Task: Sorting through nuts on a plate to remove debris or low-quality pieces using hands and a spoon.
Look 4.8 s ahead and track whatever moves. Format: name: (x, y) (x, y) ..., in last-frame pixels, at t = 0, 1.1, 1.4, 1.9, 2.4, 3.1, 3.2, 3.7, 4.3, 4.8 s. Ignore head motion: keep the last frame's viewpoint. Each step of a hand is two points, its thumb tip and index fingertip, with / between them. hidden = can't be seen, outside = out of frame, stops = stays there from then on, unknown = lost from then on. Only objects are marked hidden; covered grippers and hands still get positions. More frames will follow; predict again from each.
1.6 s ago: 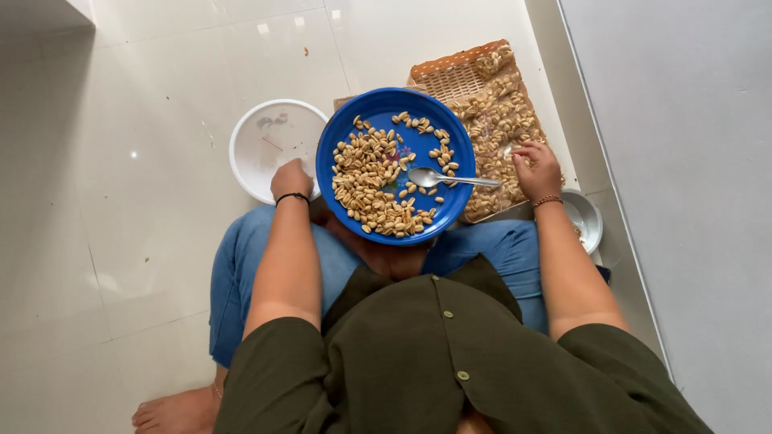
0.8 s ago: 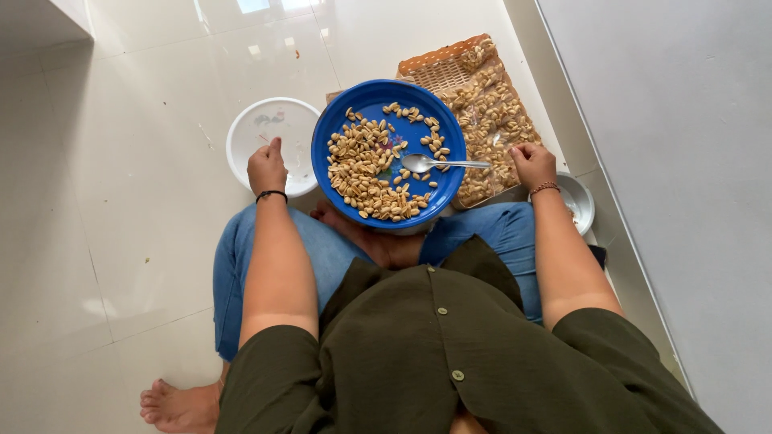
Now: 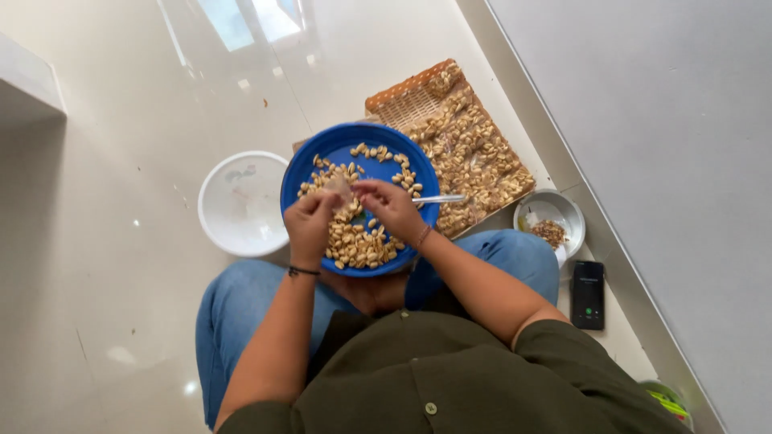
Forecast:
metal spoon: (422, 200) (422, 200) (422, 200) (422, 200) (422, 200) (422, 200) (422, 200) (422, 200) (406, 207) (423, 237)
small clear plastic bag: (339, 190) (354, 199) (356, 201) (353, 204) (353, 207) (353, 213) (352, 214) (316, 210) stops
left hand: (335, 197)/(338, 200) (349, 205)/(359, 212) (351, 206)/(356, 212) (354, 208)/(353, 223) (365, 217)/(362, 211) (355, 223)/(354, 207) (354, 223)/(352, 206) (329, 208)/(315, 197) stops
right hand: (362, 198)/(353, 186) (356, 195)/(355, 209) (352, 212)/(356, 216) (361, 211)/(361, 210) (366, 215)/(353, 215) (356, 223)/(349, 213) (352, 222)/(350, 215) (391, 199)/(387, 186) (415, 207)/(414, 206) (440, 228)/(430, 232)

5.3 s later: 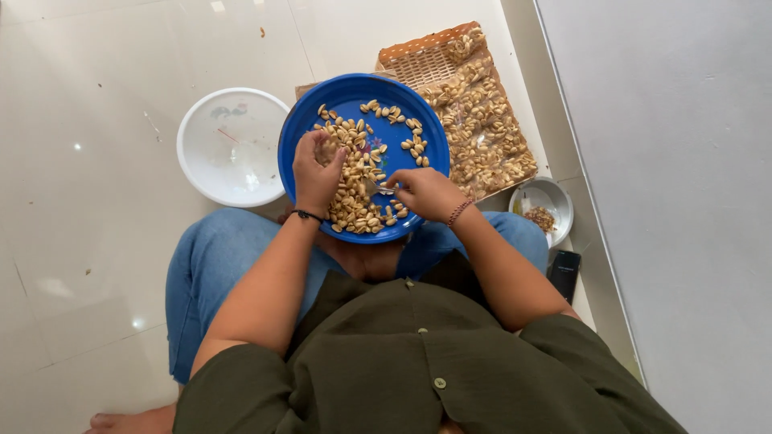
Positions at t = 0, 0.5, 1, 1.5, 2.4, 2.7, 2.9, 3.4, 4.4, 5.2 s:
metal spoon: (393, 188) (389, 175) (411, 164) (404, 151) (433, 145) (404, 157) (392, 164) (421, 145) (430, 161) (424, 165)
small clear plastic bag: (326, 149) (330, 151) (333, 150) (351, 153) (323, 148) (338, 154) (343, 155) (344, 151) (347, 146) (351, 147)
left hand: (342, 147)/(328, 138) (347, 150)/(334, 139) (353, 154)/(337, 136) (356, 161)/(355, 141) (340, 146)/(326, 134) (355, 153)/(342, 141) (361, 154)/(346, 141) (358, 156)/(344, 139) (359, 151)/(352, 133) (364, 156)/(360, 145)
right hand: (401, 188)/(389, 187) (406, 172)/(393, 166) (464, 142)/(436, 148) (444, 131)/(418, 138) (461, 131)/(443, 138) (426, 143)/(410, 148) (418, 150)/(400, 155) (457, 131)/(436, 135) (462, 146)/(447, 150) (454, 154)/(451, 154)

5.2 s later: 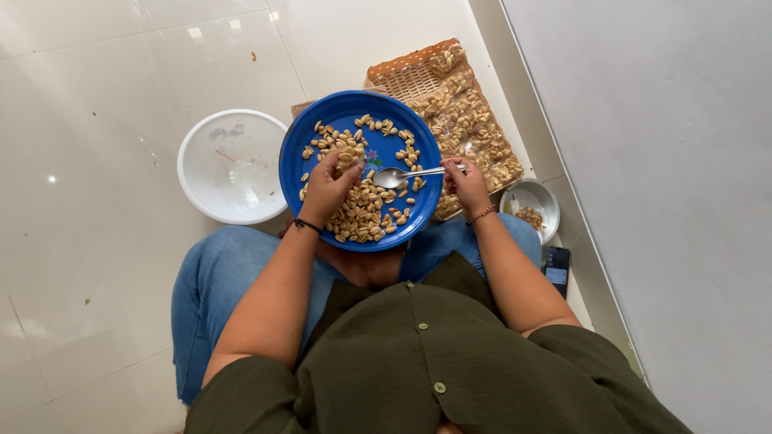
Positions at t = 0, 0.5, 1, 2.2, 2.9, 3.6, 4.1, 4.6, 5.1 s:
small clear plastic bag: (347, 158) (351, 163) (351, 172) (354, 173) (354, 177) (368, 184) (386, 188) (393, 185) (399, 182)
left hand: (360, 166)/(356, 156) (354, 165)/(358, 161) (363, 169)/(363, 167) (362, 168)/(364, 159) (359, 170)/(365, 165) (373, 173)/(379, 161) (401, 200)/(393, 160) (400, 196)/(389, 172) (403, 194)/(389, 174)
right hand: (446, 160)/(443, 161) (446, 160)/(443, 160) (446, 160)/(442, 161) (445, 160)/(443, 161) (445, 160)/(443, 161) (451, 155)/(454, 149) (405, 191)/(405, 190) (402, 193)/(403, 176) (402, 198)/(406, 181)

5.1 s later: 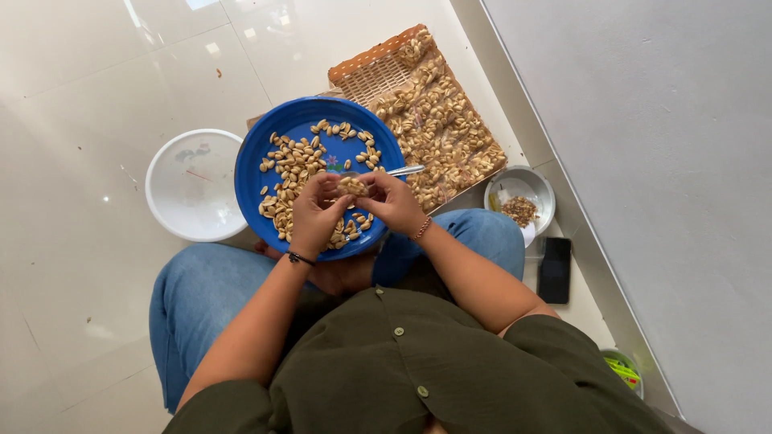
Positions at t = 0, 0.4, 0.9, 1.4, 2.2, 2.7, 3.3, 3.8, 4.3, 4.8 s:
small clear plastic bag: (350, 187) (346, 187) (349, 193) (347, 204) (425, 48) (422, 49) (413, 58) (423, 45) (425, 42) (417, 48)
left hand: (355, 198)/(339, 179) (365, 194)/(349, 171) (361, 204)/(343, 159) (361, 211)/(341, 153) (293, 143)/(278, 111) (293, 144)/(286, 115) (298, 145)/(292, 119) (299, 147)/(292, 120) (298, 148)/(290, 121) (180, 140)/(162, 119)
right hand: (354, 202)/(357, 184) (356, 203)/(356, 188) (365, 206)/(368, 167) (355, 197)/(360, 196) (415, 31)/(420, 37) (410, 33)/(420, 29) (401, 59)/(396, 48) (410, 37)/(412, 38) (410, 28)/(401, 21) (440, 98)/(443, 85)

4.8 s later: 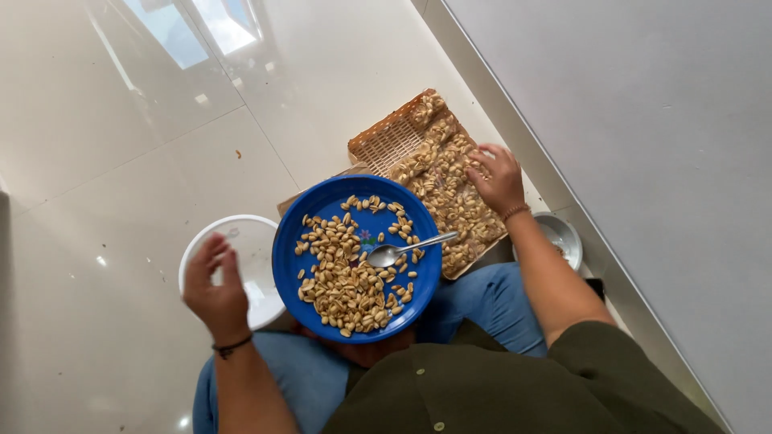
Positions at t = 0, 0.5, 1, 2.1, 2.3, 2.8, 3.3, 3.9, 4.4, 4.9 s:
small clear plastic bag: hidden hidden hidden (352, 267) (380, 263) (394, 245) (391, 244) (398, 248) (392, 250) (390, 256)
left hand: (231, 251)/(215, 236) (241, 265)/(222, 254) (263, 277)/(262, 260) (339, 276)/(340, 270) (372, 267)/(373, 260) (390, 239)/(370, 214) (383, 233)/(389, 234) (397, 242)/(389, 247) (384, 247)/(384, 249) (381, 253)/(382, 258)
right hand: (466, 168)/(468, 156) (479, 223)/(475, 220) (471, 233)/(469, 232) (395, 265)/(382, 259) (393, 260)/(386, 260) (401, 236)/(398, 239) (398, 240)/(395, 248) (394, 250)/(417, 257) (395, 261)/(410, 255) (398, 254)/(390, 259)

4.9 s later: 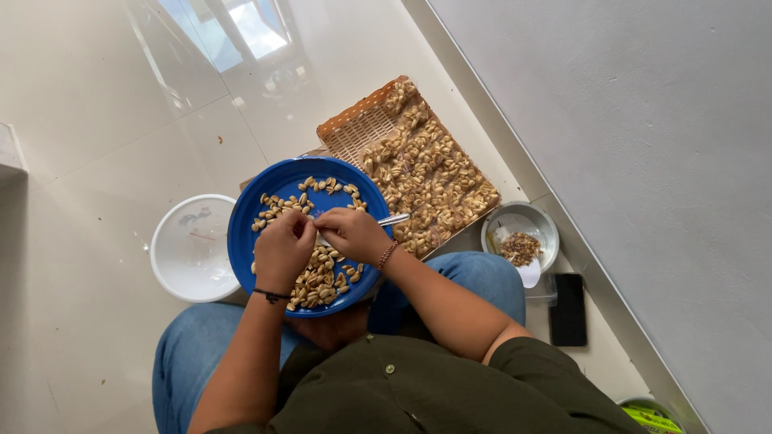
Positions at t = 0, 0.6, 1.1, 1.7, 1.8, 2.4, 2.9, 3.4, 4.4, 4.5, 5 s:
small clear plastic bag: (316, 229) (315, 234) (319, 242) (312, 240) (312, 240) (309, 237) (297, 237) (268, 237) (262, 250) (264, 247) (276, 259)
left hand: (307, 225)/(308, 230) (378, 325)/(402, 289) outside (402, 395)/(422, 339) (369, 288)/(356, 234) (316, 245)/(309, 215) (311, 244)/(298, 219) (281, 247)/(262, 221) (274, 253)/(260, 231) (274, 254)/(262, 234) (293, 277)/(290, 264)
right hand: (324, 227)/(315, 231) (336, 238)/(315, 236) (332, 240)/(311, 234) (323, 242)/(322, 244) (325, 242)/(324, 241) (312, 245)/(308, 232) (306, 239)/(296, 235) (348, 203)/(349, 189) (267, 251)/(262, 249) (271, 249)/(268, 248) (272, 263)/(273, 270)

